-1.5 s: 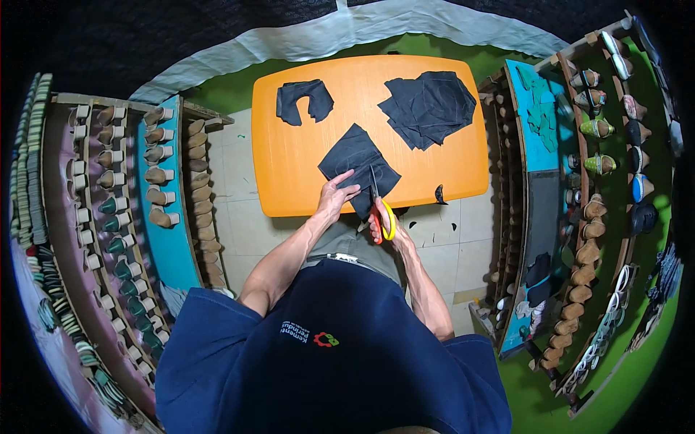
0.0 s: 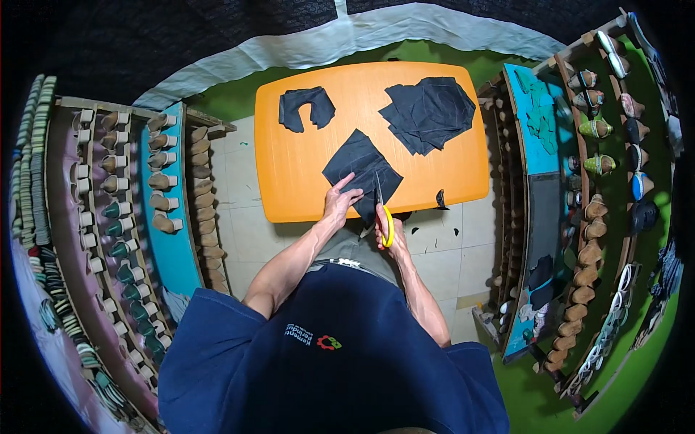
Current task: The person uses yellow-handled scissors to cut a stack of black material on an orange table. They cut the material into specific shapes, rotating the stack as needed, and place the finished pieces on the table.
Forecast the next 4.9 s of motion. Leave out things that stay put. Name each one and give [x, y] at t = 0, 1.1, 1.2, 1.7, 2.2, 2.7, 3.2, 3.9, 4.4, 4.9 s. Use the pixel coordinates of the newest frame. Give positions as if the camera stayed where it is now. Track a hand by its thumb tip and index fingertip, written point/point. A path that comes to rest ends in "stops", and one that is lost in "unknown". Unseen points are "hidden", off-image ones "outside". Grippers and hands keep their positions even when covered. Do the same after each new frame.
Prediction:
black fabric piece: [363, 171] [367, 175] [368, 175] [371, 173] [372, 173] [373, 179] [374, 180] [376, 184] stops
right hand: [380, 205]/[379, 228] [383, 196]/[380, 219] [384, 196]/[382, 220] [379, 204]/[374, 227] [376, 205]/[373, 227] [376, 212]/[384, 235] [377, 216]/[393, 236] [375, 214]/[390, 233] [378, 214]/[395, 234] [374, 213]/[386, 231]

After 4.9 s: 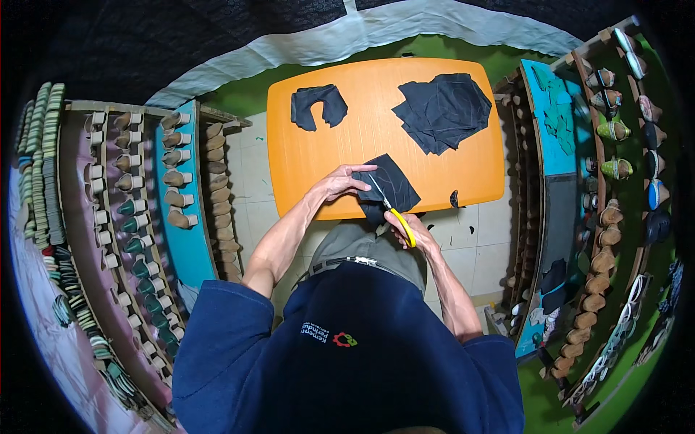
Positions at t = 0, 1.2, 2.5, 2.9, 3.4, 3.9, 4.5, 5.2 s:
black fabric piece: [387, 186] [384, 182] [383, 186] [383, 184] [381, 183] [381, 181] [382, 178] [382, 169]
left hand: [368, 189]/[377, 169] [366, 184]/[379, 163] [366, 196]/[383, 173] [364, 192]/[381, 172] [362, 189]/[379, 170] [363, 187]/[378, 168] [366, 183]/[378, 163] [368, 175]/[378, 153]

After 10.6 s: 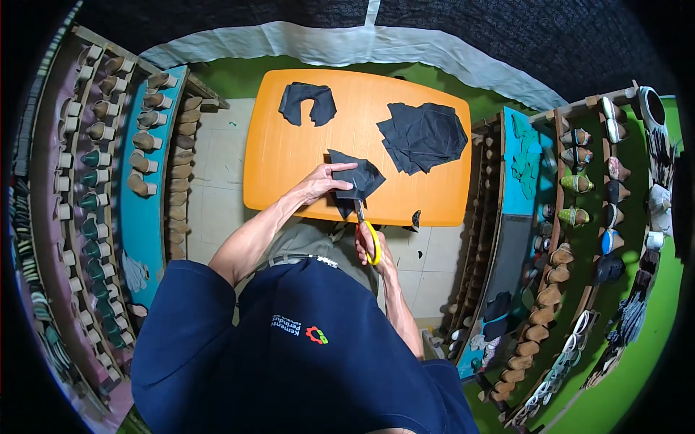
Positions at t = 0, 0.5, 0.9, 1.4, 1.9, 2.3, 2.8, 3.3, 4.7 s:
yellow-handled scissors: [364, 226] [364, 225] [364, 227] [363, 223] [361, 225] [362, 220] [361, 243] [369, 243] [366, 217]
black fabric piece: [355, 179] [356, 182] [356, 182] [356, 186] [356, 186] [357, 189] [352, 173] [356, 151] [367, 170]
left hand: [351, 188]/[358, 166] [353, 196]/[359, 170] [355, 194]/[359, 170] [356, 199]/[357, 171] [354, 194]/[353, 168] [356, 201]/[355, 174] [336, 170]/[362, 150] [334, 151]/[363, 135] [351, 177]/[354, 170]
right hand: [362, 221]/[361, 243] [362, 221]/[359, 242] [360, 224]/[359, 245] [357, 220]/[356, 241] [355, 222]/[357, 244] [356, 216]/[354, 237] [359, 242]/[352, 254] [361, 249]/[370, 254] [360, 217]/[356, 235]

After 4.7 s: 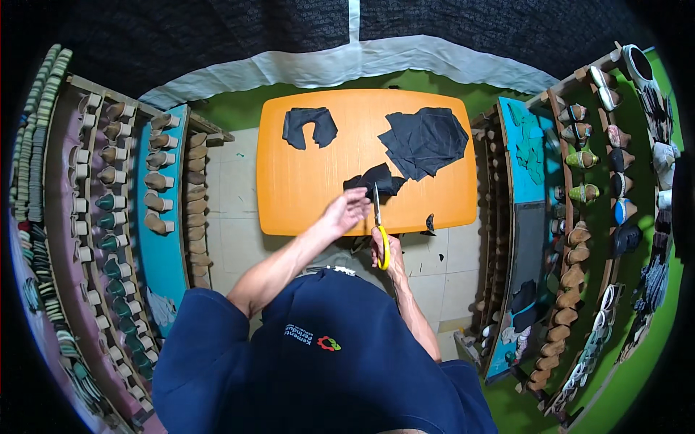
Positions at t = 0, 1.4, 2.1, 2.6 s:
yellow-handled scissors: [380, 228] [372, 216] stops
left hand: [360, 191]/[362, 184] [360, 182]/[354, 167] stops
right hand: [374, 229]/[373, 247] [366, 215]/[367, 235] [368, 218]/[376, 240] [371, 222]/[379, 243]

